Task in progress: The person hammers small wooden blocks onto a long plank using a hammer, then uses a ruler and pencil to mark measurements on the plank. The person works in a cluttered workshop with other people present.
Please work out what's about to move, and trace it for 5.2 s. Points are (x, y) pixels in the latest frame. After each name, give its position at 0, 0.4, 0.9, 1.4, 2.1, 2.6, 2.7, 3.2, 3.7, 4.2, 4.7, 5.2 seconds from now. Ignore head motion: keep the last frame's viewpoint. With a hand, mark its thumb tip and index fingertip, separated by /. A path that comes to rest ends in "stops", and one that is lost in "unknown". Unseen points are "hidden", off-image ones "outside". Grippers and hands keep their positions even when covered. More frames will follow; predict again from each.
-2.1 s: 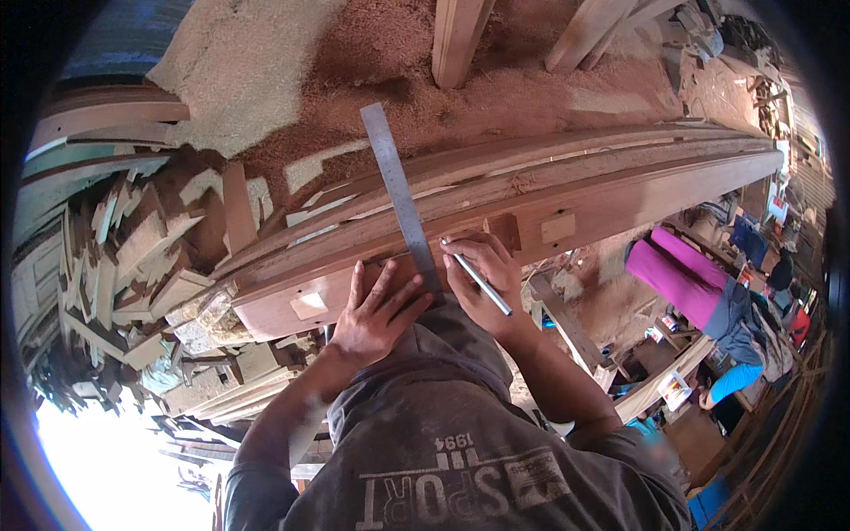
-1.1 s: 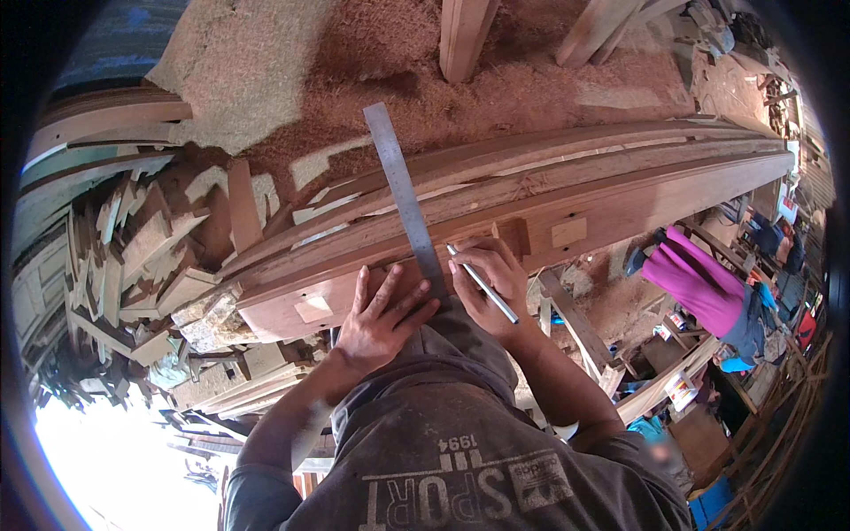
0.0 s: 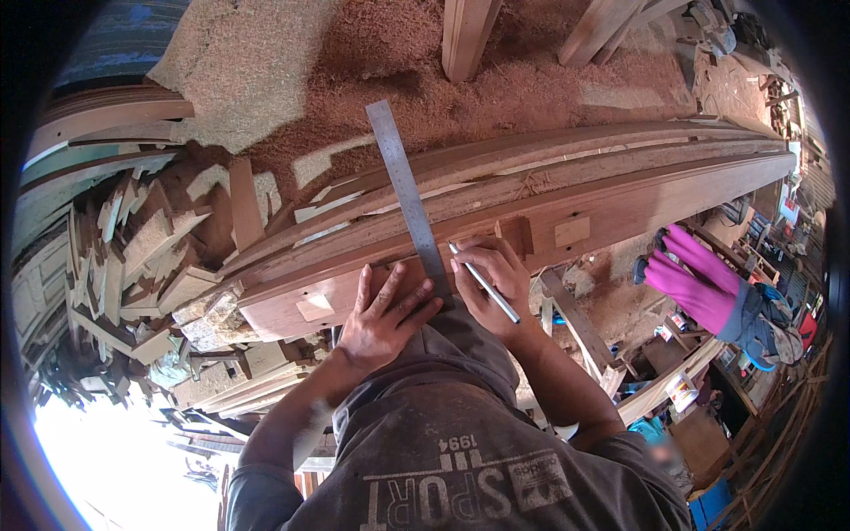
metal try square ruler: (409, 204) (414, 202) (420, 203) (426, 197) (307, 270) (288, 261) (288, 260) (301, 254) (304, 254) (302, 252) (302, 253) (302, 273)
white pencil: (485, 283) (478, 282) (470, 288) (481, 246) (414, 324) (368, 323) (368, 321) (376, 327) (381, 325) (381, 325) (372, 327) (249, 267)
left hand: (415, 323)/(438, 301) (413, 323)/(439, 298) (418, 321)/(442, 296) (421, 317)/(445, 291) (316, 326)/(302, 318) (333, 313)/(339, 314) (332, 312)/(339, 312) (343, 320)/(344, 315) (342, 323)/(347, 317) (339, 323)/(351, 322) (339, 322)/(350, 321) (334, 314)/(346, 314)
right hand: (458, 266)/(462, 254) (451, 263)/(456, 252) (449, 268)/(450, 261) (449, 246)/(454, 243) (387, 311)/(369, 314) (371, 331)/(340, 329) (374, 330)/(342, 326) (375, 329)/(356, 329) (382, 326)/(365, 329) (381, 325)/(365, 328) (373, 330)/(354, 330) (261, 295)/(264, 285)

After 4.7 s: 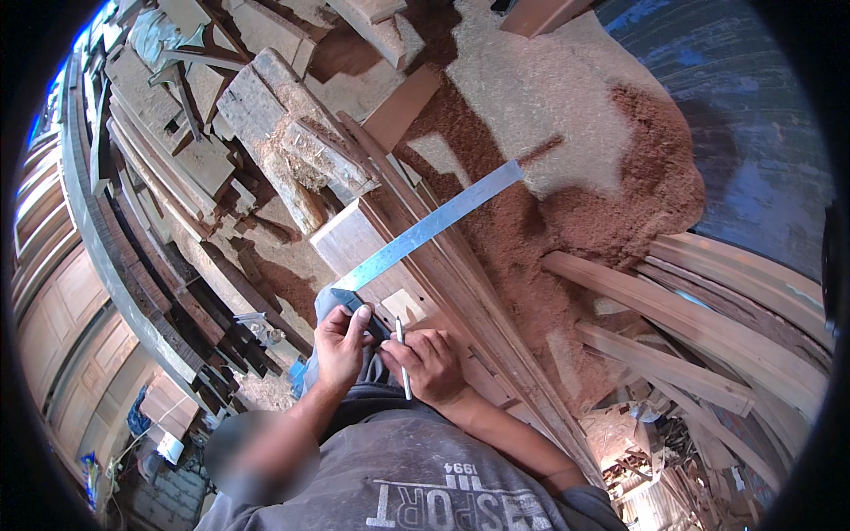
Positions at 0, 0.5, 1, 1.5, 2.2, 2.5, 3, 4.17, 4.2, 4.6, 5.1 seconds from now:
metal try square ruler: (416, 236) (399, 249) (399, 245) (396, 240) (476, 312) (520, 316) (427, 406) (463, 438) (462, 442) (481, 451) (489, 442)
white pencil: (402, 358) (428, 219) (407, 213) (398, 209) (556, 413) (529, 456) (437, 440) (441, 464) (445, 461) (462, 454) (458, 459)
left hand: (363, 307)/(369, 315) (371, 300)/(373, 309) (376, 294)/(379, 300) (374, 287)/(375, 299) (404, 342)/(404, 338) (443, 334)/(438, 325) (400, 394)/(407, 374) (416, 419)/(425, 412) (422, 424)/(431, 418) (425, 435)/(433, 429) (417, 418)/(400, 394)
right hand: (392, 355)/(391, 345) (396, 243)/(401, 233) (387, 239)/(397, 223) (387, 234)/(394, 220) (555, 402)/(554, 387) (534, 442)/(544, 435) (419, 426)/(446, 424) (458, 459)/(461, 441) (460, 455)/(464, 439) (463, 440)/(464, 437) (460, 443)/(467, 448)

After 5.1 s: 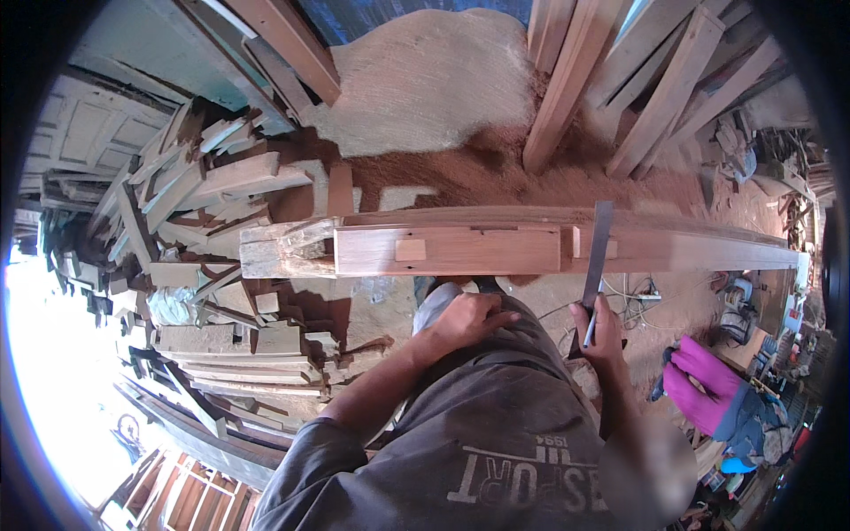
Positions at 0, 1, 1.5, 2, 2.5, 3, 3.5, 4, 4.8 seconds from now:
metal try square ruler: (592, 281) (483, 295) (341, 256) (380, 305) (416, 318) (400, 292) (463, 288) (471, 299) (470, 294)
white pencil: (591, 323) (507, 349) (515, 298) (552, 231) (538, 227) (534, 227) (547, 200) (541, 209) (542, 188)
left hand: (516, 320)/(490, 318) (481, 310)/(484, 313) (341, 250)/(351, 270) (380, 293)/(384, 308) (415, 305)/(419, 320) (395, 280)/(402, 296) (465, 283)/(465, 298) (473, 291)/(472, 308) (473, 278)/(469, 292)
right hand: (573, 307)/(586, 307) (486, 341)/(503, 327) (495, 302)/(499, 296) (529, 236)/(526, 227) (517, 233)/(511, 219) (515, 233)/(509, 222) (524, 199)/(515, 199) (522, 212)/(516, 211) (520, 179)/(518, 193)

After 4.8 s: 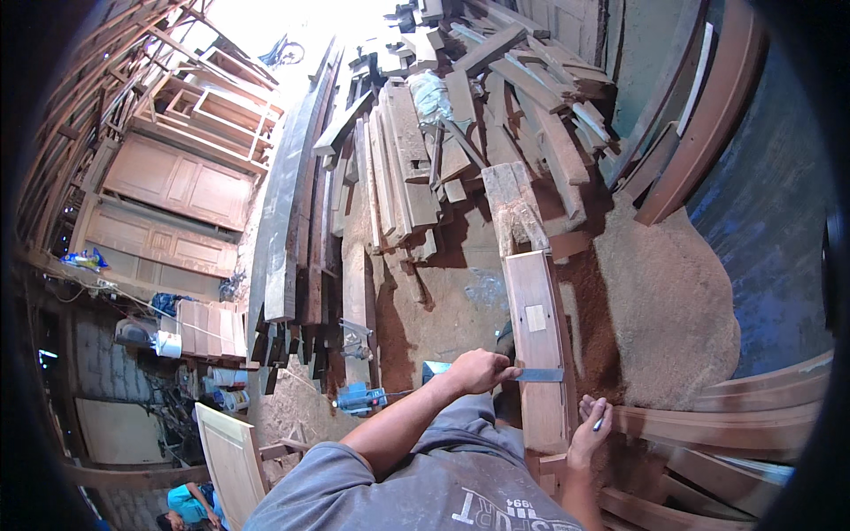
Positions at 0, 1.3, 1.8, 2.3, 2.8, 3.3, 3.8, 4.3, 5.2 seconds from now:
white pencil: (599, 422) (581, 427) (582, 426) (582, 424) stops
left hand: (520, 375)/(504, 374) (508, 384)/(492, 384) (507, 379)/(489, 381) (505, 375)/(485, 377) (500, 377)/(480, 376) (500, 381)/(482, 380) (496, 383)/(479, 381) (498, 386)/(480, 382) (496, 363)/(473, 359)
right hand: (605, 401)/(591, 403) (575, 412)/(575, 408) (576, 411)/(576, 408) (577, 407)/(577, 407) (576, 404)/(577, 404) (581, 404)/(581, 404) stops

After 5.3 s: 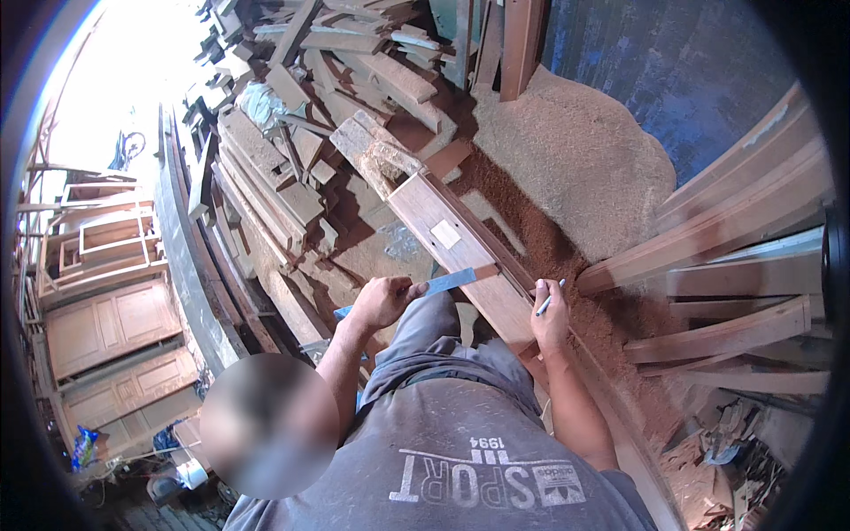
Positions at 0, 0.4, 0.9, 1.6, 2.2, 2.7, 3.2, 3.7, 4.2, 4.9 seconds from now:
metal try square ruler: (417, 291) (400, 231) (387, 112) (410, 122) (382, 120) stops
white pencil: (550, 297) (554, 296) (524, 377) (449, 439) (455, 414) hidden hidden hidden hidden hidden
left hand: (427, 288)/(406, 298) (420, 229)/(405, 235) (408, 112)/(403, 117) (410, 128)/(409, 118) (418, 189)/(419, 170) (419, 188)/(424, 172) (418, 188)/(422, 173) (415, 186)/(421, 173) stops
right hand: (541, 281)/(541, 285) (548, 280)/(548, 281) (541, 357)/(540, 353) (457, 428)/(456, 431) (459, 404)/(456, 405) (453, 402)/(451, 405) (431, 411)/(431, 416) (456, 402)/(453, 402) (451, 405)/(448, 407) (441, 412)/(440, 412)

